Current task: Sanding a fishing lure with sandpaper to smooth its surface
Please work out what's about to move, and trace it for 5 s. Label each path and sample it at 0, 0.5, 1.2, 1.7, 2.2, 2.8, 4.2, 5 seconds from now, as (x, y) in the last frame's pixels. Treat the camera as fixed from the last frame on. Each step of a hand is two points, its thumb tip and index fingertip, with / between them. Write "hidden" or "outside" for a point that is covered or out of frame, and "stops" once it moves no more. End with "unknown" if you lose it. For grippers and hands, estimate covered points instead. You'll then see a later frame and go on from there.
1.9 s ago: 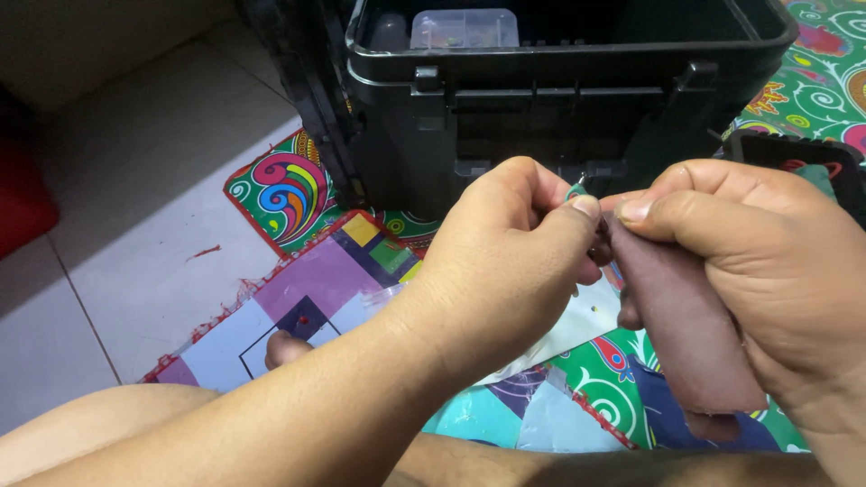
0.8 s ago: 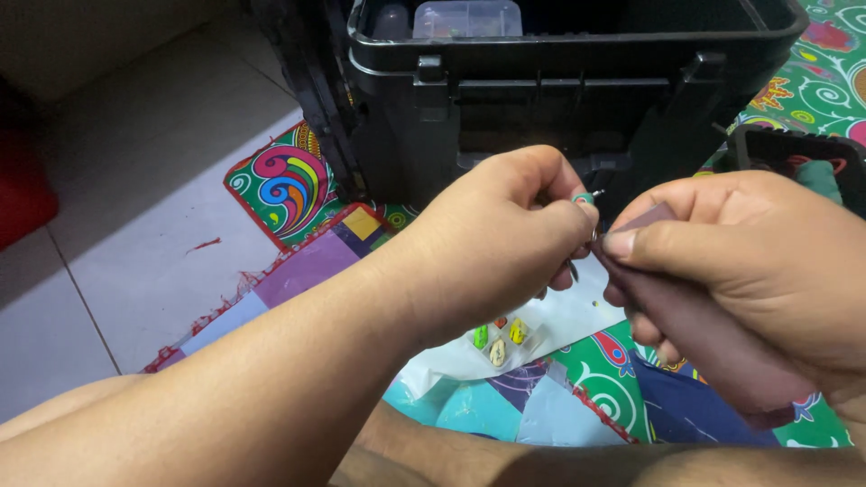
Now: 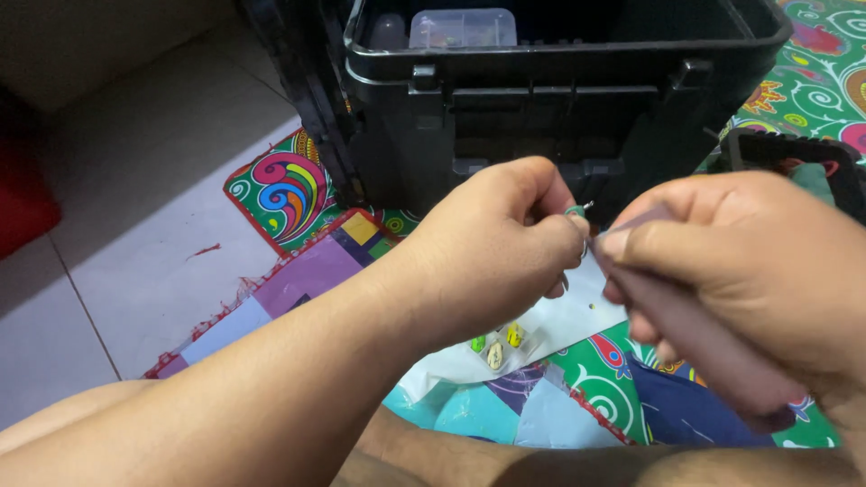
teal fishing lure with hooks: (575, 212) (581, 214) (571, 221) (580, 223) (597, 223) (592, 203) (586, 186) (585, 181)
folded maroon sandpaper: (701, 331) (701, 341) (672, 323) (681, 330) (683, 313) (680, 317) (681, 307) (689, 310)
left hand: (574, 229)/(569, 243) (574, 231)/(571, 247) (559, 241)/(557, 253) (566, 242)/(562, 254) (584, 249)/(582, 257) (575, 221)/(564, 235) (579, 206)/(566, 222) (580, 201)/(573, 214)
right hand: (621, 243)/(610, 270) (614, 255)/(608, 283) (614, 246)/(599, 271) (619, 247)/(605, 278) (624, 235)/(614, 265) (611, 241)/(608, 265) (625, 219)/(607, 254) (625, 223)/(616, 258)

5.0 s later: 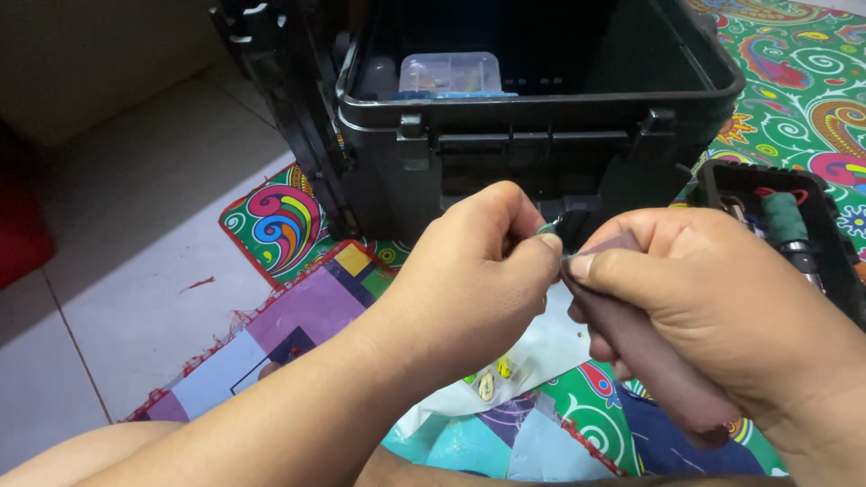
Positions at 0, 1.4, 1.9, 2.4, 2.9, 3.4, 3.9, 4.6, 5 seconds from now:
teal fishing lure with hooks: (547, 231) (546, 228) (543, 225) (534, 214) (535, 217) (544, 220) (561, 239) (539, 215) (557, 234)
folded maroon sandpaper: (649, 352) (631, 322) (617, 329) (618, 325) (625, 321) (618, 327) (626, 322) stops
left hand: (542, 251)/(537, 262) (548, 240)/(547, 256) (545, 236)/(552, 253) (535, 225)/(544, 243) (537, 228)/(547, 244) (547, 232)/(554, 250) (561, 252)/(566, 273) (542, 226)/(551, 246) (558, 245)/(567, 271)
right hand: (588, 267)/(581, 300) (615, 234)/(589, 241) (599, 241)/(581, 249) (601, 238)/(583, 249) (609, 234)/(589, 244) (603, 240)/(584, 248) (617, 230)/(598, 233) (608, 236)/(590, 238) (618, 230)/(597, 236)

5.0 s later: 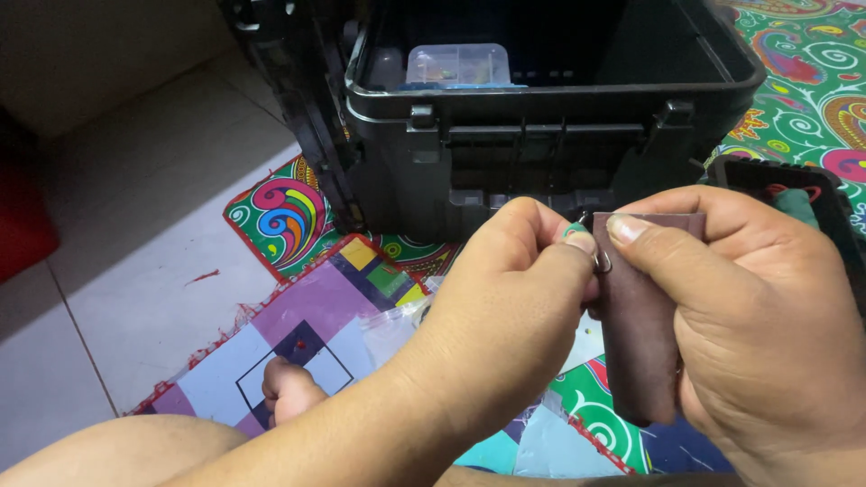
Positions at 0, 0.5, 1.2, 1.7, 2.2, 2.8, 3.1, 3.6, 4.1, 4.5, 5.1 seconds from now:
teal fishing lure with hooks: (575, 231) (575, 231) (582, 241) (545, 203) (560, 220) (565, 221) (574, 228) (572, 222) (575, 217) (565, 193) (583, 199)
folded maroon sandpaper: (639, 319) (661, 280) (637, 301) (631, 284) (628, 288) (638, 281) (641, 276) (648, 272) (695, 239) (697, 304) (674, 314)
left hand: (577, 243)/(585, 270) (576, 246)/(579, 267) (584, 256)/(584, 281) (551, 214)/(560, 231) (562, 236)/(569, 261) (566, 231)/(574, 253) (577, 242)/(580, 262) (573, 233)/(581, 258) (578, 227)/(586, 250) (567, 206)/(582, 217) (567, 217)/(575, 215)
right hand: (638, 228)/(615, 234) (675, 193)/(659, 196) (653, 217)/(634, 211) (638, 223)/(626, 215) (630, 226)/(621, 215) (644, 216)/(637, 206) (650, 208)/(642, 194) (658, 207)/(651, 190) (723, 175)/(721, 136) (649, 243)/(634, 206) (614, 241)/(606, 229)

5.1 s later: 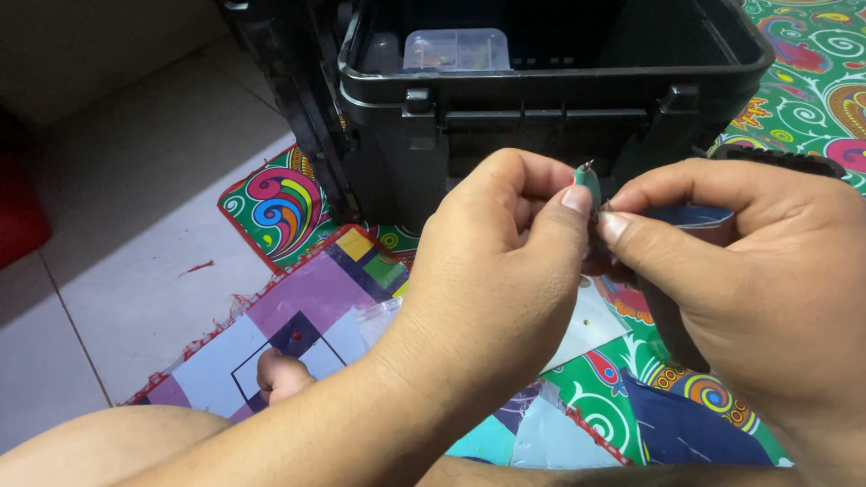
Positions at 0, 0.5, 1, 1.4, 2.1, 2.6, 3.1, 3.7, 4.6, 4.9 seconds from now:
teal fishing lure with hooks: (587, 187) (589, 185) (599, 212) (614, 238) (599, 213) (591, 216) (577, 239) (582, 231) stops
folded maroon sandpaper: (679, 304) (672, 306) (692, 294) (684, 305) (658, 306) (652, 311) (658, 306) (652, 310) (669, 313) (675, 318)
left hand: (571, 204)/(579, 202) (589, 226)/(575, 233) (576, 230)/(580, 258) (574, 230)/(595, 262) (568, 200)/(576, 221) (564, 201)/(571, 205) (552, 219)/(567, 246) (544, 226)/(567, 255) (572, 245)/(562, 238) (584, 249)/(567, 238)
right hand: (618, 230)/(610, 218) (627, 229)/(616, 227) (650, 217)/(620, 176) (651, 210)/(608, 226) (644, 196)/(609, 214) (634, 205)/(599, 220) (614, 235)/(596, 221) (623, 221)/(599, 211) (629, 222)/(600, 236) (634, 218)/(600, 233)

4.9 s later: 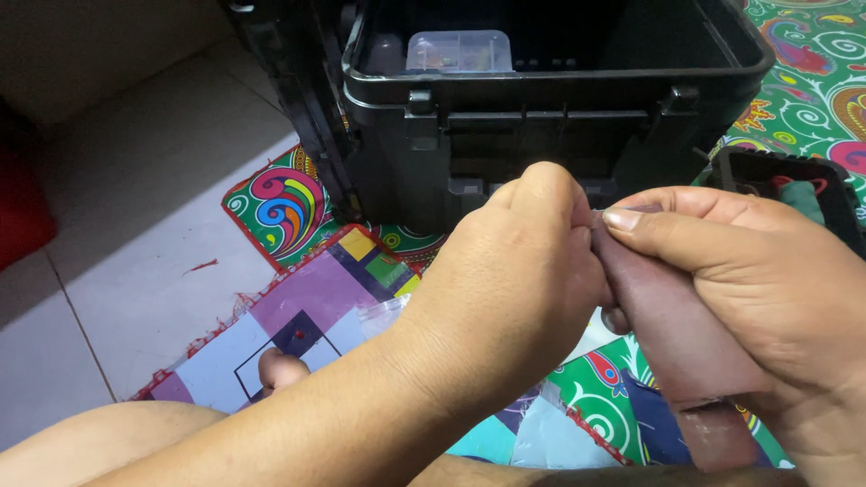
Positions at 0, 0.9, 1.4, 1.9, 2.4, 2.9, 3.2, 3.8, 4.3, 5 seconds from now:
teal fishing lure with hooks: (585, 237) (581, 235) (585, 238) (590, 241) (598, 250) (589, 248) (584, 247) (573, 244) (599, 233) (619, 264)
folded maroon sandpaper: (674, 322) (671, 313) (667, 322) (680, 322) (676, 310) (678, 319) (686, 320) (740, 287) (690, 245) (654, 252)
left hand: (583, 252)/(566, 240) (558, 249)/(553, 225) (577, 261)/(565, 235) (592, 266)/(561, 238) (589, 261)/(567, 237) (596, 266)/(580, 241) (596, 265)/(582, 237) (546, 255)/(543, 239) (551, 221)/(568, 250) (571, 244)/(585, 283)
right hand: (634, 221)/(600, 236) (639, 214)/(619, 224) (625, 226)/(603, 234) (643, 222)/(607, 224) (649, 211)/(627, 218) (637, 214)/(606, 225) (644, 217)/(608, 222) (715, 164)/(714, 188) (706, 192)/(673, 166) (661, 224)/(633, 193)

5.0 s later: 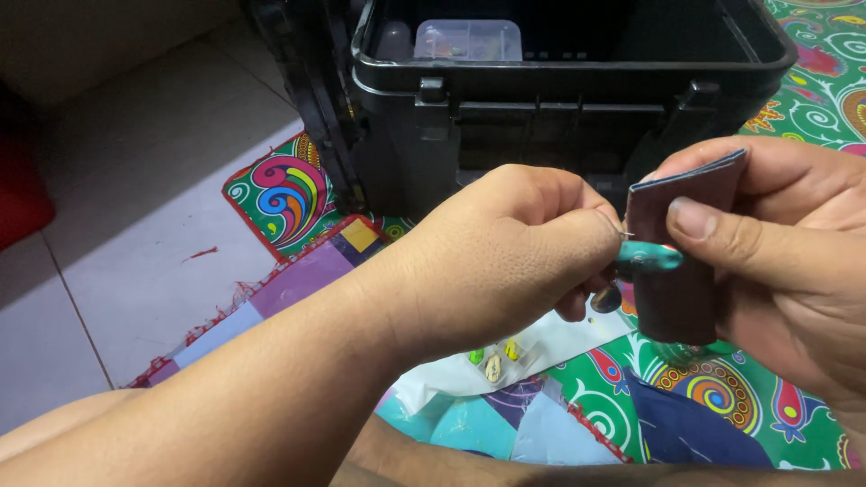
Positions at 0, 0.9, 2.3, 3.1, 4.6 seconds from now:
teal fishing lure with hooks: (647, 257) (627, 223) hidden hidden hidden
folded maroon sandpaper: (677, 246) (745, 297) (743, 314) (728, 319) (711, 312)
left hand: (597, 235)/(609, 276) (595, 226)/(587, 222) (608, 235)/(591, 217) (617, 243)/(593, 225) (630, 272)/(581, 236)
right hand: (686, 218)/(657, 185) (702, 193)/(662, 200) (664, 211)/(629, 210) (668, 220)/(630, 214) (667, 222)/(640, 210)

